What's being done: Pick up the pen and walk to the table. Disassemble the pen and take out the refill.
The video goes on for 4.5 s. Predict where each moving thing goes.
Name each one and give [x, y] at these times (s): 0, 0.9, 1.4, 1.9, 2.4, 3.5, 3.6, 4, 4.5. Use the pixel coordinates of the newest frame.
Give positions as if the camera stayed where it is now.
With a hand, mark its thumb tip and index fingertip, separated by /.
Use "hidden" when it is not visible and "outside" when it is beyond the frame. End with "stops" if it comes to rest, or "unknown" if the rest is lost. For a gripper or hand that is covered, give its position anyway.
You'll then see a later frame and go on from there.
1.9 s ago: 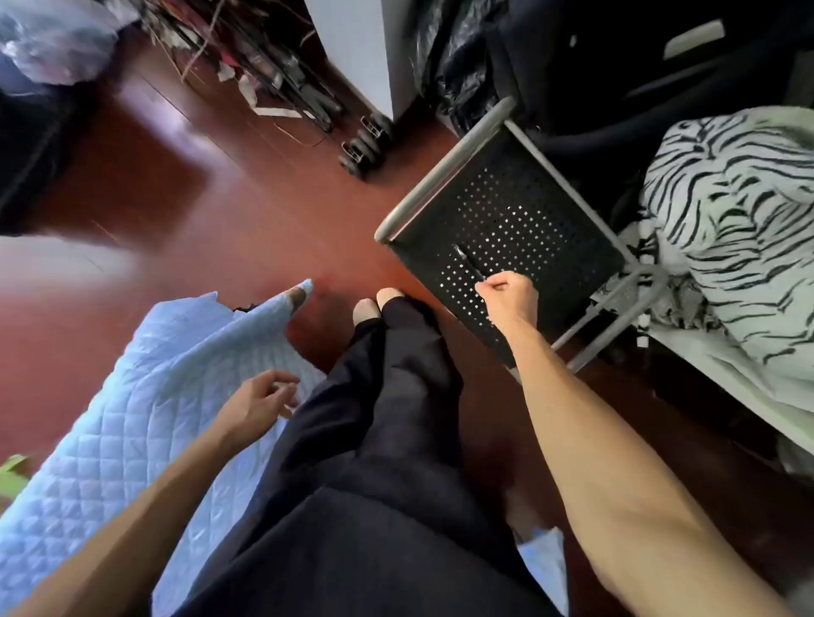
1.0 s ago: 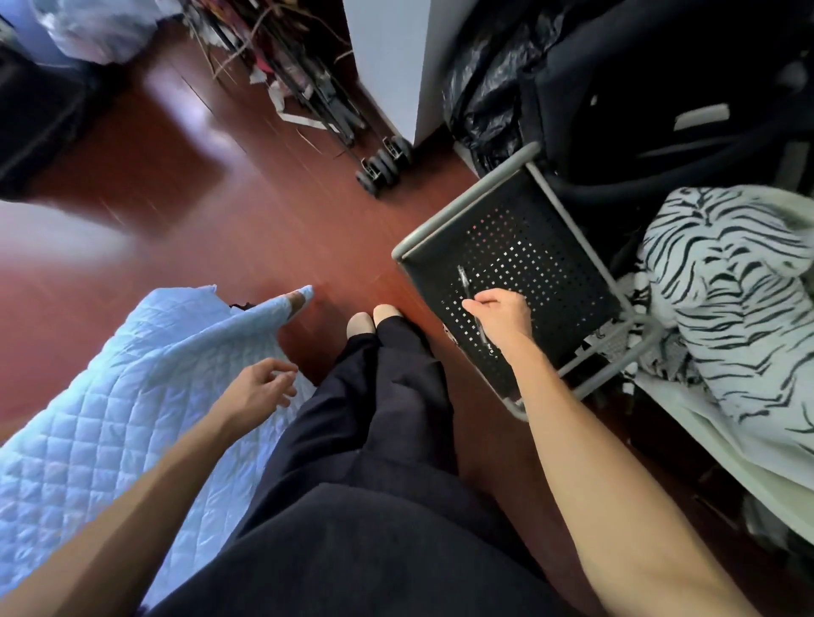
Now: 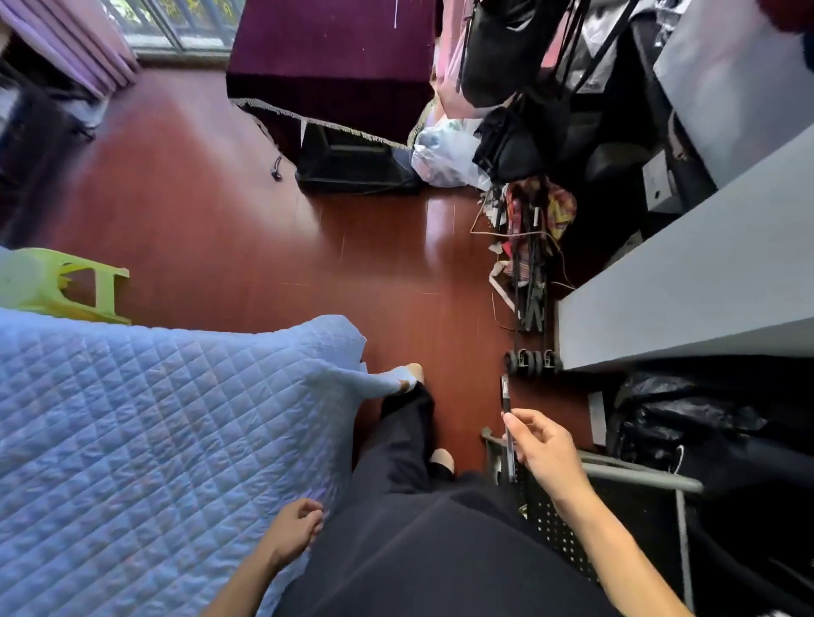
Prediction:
black and clear pen barrel: [509, 435] [432, 180] [367, 94] [337, 52] outside outside [310, 11] [318, 42] [322, 42]
clear pen cap with clip: [505, 385] [421, 149] [351, 69] [331, 26] outside outside [314, 1] [321, 33] [328, 39]
left hand: [311, 526]/[321, 529] [312, 234]/[320, 237] [275, 242]/[283, 246] [230, 121]/[237, 125] [237, 53]/[242, 55] outside outside/[311, 7] [318, 33]/[321, 38] [321, 36]/[326, 40]
right hand: [507, 420]/[501, 422] [429, 172]/[425, 175] [363, 88]/[360, 91] [335, 46]/[330, 48] outside [313, 8]/outside [311, 16]/[311, 12] [316, 45]/[321, 41] [330, 38]/[326, 39]

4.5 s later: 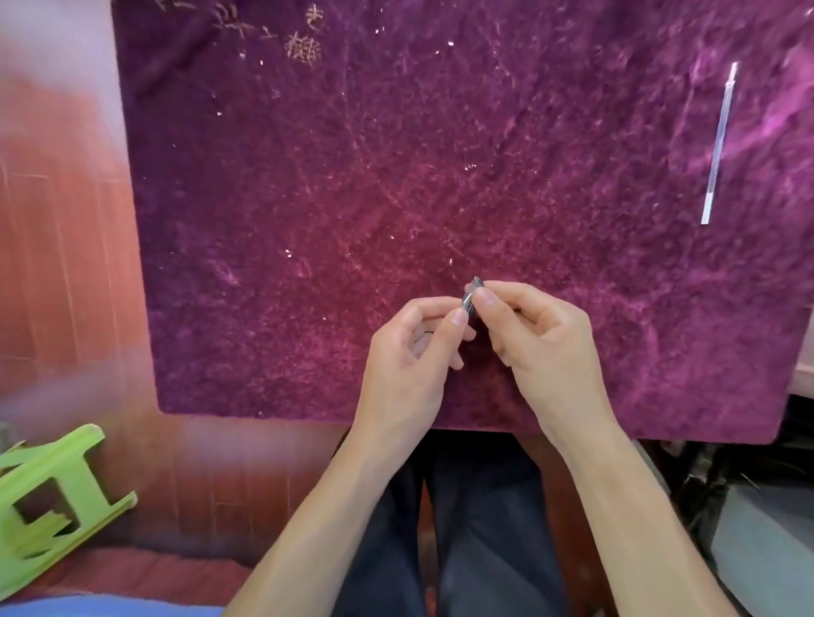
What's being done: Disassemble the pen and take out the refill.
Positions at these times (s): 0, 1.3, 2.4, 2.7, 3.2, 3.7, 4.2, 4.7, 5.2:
black and clear pen barrel: [458, 323] [436, 305] [434, 292] [440, 294] [449, 308] [455, 310] stops
clear pen cap with clip: [472, 294] [468, 202] [469, 108] stops
small metal pen tip cone: hidden [437, 291] [436, 272] [443, 279] [459, 290] stops
left hand: [458, 315]/[469, 311] [434, 303]/[459, 316] [428, 294]/[455, 291] [437, 299]/[458, 295] [453, 316]/[457, 310] [452, 320]/[457, 326] [446, 313]/[459, 323] [447, 314]/[458, 327] [447, 313]/[453, 321]
right hand: [481, 298]/[468, 296] [482, 195]/[475, 199] [524, 121]/[506, 113] [456, 279]/[448, 282] [456, 281]/[457, 287] [468, 287]/[466, 293] [467, 283]/[455, 288] stops

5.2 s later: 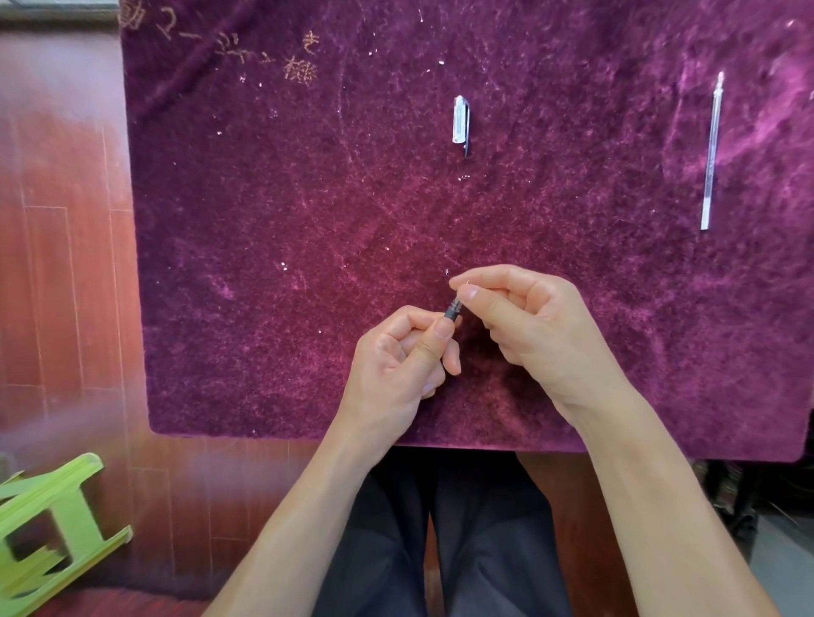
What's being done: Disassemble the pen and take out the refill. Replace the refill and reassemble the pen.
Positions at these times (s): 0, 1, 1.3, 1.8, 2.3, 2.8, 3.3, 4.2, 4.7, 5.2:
small metal pen tip cone: [459, 298] [462, 297] [468, 279] [496, 148] [487, 127] stops
thin pen refill: hidden hidden [462, 290] [457, 283] [458, 284] [457, 284] [457, 285] [490, 233] [606, 190] [630, 154]
right hand: [465, 291]/[453, 294] [470, 291]/[462, 296] [477, 271]/[467, 277] [504, 149]/[502, 139] [493, 126]/[491, 110] [489, 134]/[497, 113] [466, 293]/[456, 292] [527, 177]/[514, 189] [627, 121]/[606, 132] [638, 84]/[625, 99]

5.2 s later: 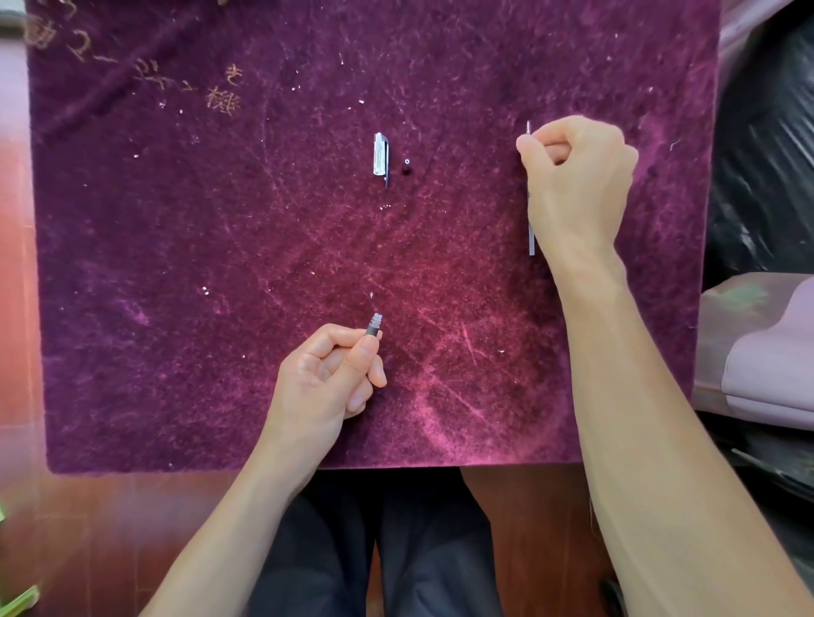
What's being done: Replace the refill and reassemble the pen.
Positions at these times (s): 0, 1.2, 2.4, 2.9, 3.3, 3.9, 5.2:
thin pen refill: hidden [598, 198] [409, 257] [407, 258] [384, 256] [355, 300] [357, 308]
right hand: [532, 132]/[524, 143] [607, 143]/[595, 145] [458, 222]/[452, 215] [456, 223]/[450, 216] [433, 218]/[423, 210] [408, 253]/[400, 256] [406, 302]/[392, 297]

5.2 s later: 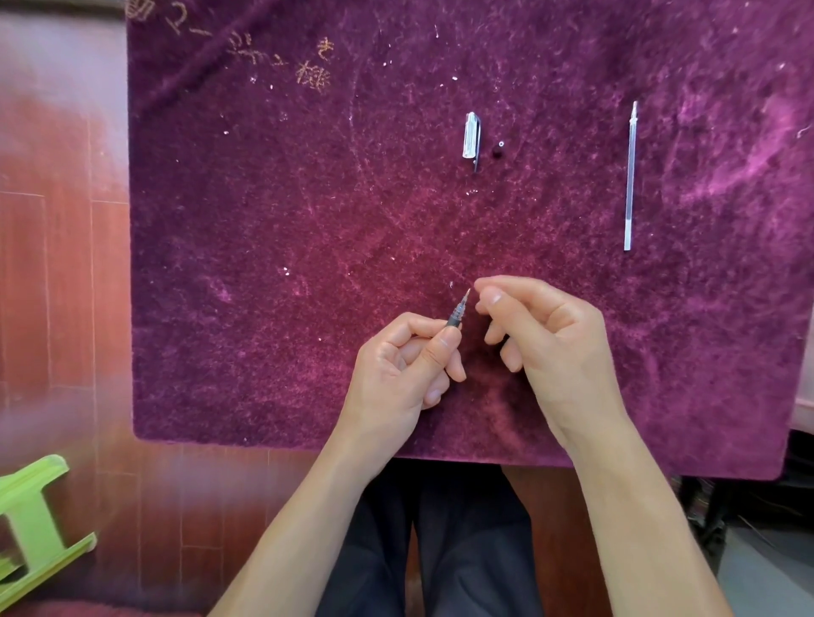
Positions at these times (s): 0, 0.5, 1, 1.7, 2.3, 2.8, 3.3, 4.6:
small metal pen tip cone: [500, 145] [500, 145] [503, 144] [473, 277] [466, 280] [461, 295] [463, 298] [460, 309]
right hand: [492, 293]/[478, 288] [507, 151]/[512, 135] [509, 147]/[506, 140] [486, 283]/[479, 268] [478, 286]/[471, 271] [473, 298]/[470, 268] [472, 305]/[463, 279] [465, 296]/[451, 292]

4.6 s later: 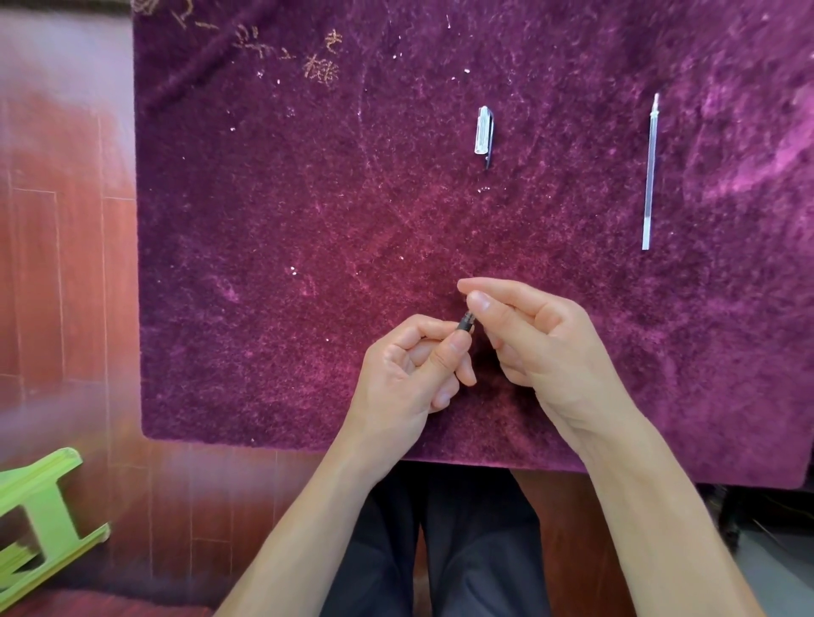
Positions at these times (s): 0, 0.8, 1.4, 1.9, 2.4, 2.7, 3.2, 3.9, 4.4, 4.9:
black and clear pen barrel: [464, 326] [463, 326] [453, 319] stops
clear pen cap with clip: [483, 131] [483, 131] [483, 131] [483, 116] [476, 121] [508, 191] [480, 261] [465, 288] stops
small metal pen tip cone: [471, 310] [471, 311] [460, 300] [457, 295] [457, 293] [457, 292] [461, 297] hidden hidden hidden
left hand: [459, 339]/[467, 344] [460, 338]/[467, 344] [456, 332]/[455, 336] [449, 324]/[452, 336] [447, 322]/[452, 332] [450, 323]/[455, 330] [451, 328]/[454, 333] [456, 329]/[458, 329] [453, 325]/[455, 335] [452, 324]/[455, 336]
right hand: [476, 297]/[461, 292] [483, 303]/[466, 307] [483, 267]/[485, 261] [474, 113]/[496, 104] [464, 122]/[473, 102] [517, 168]/[514, 161] [493, 255]/[491, 237] [481, 288]/[477, 258] [477, 292]/[466, 267] [478, 293]/[467, 268]

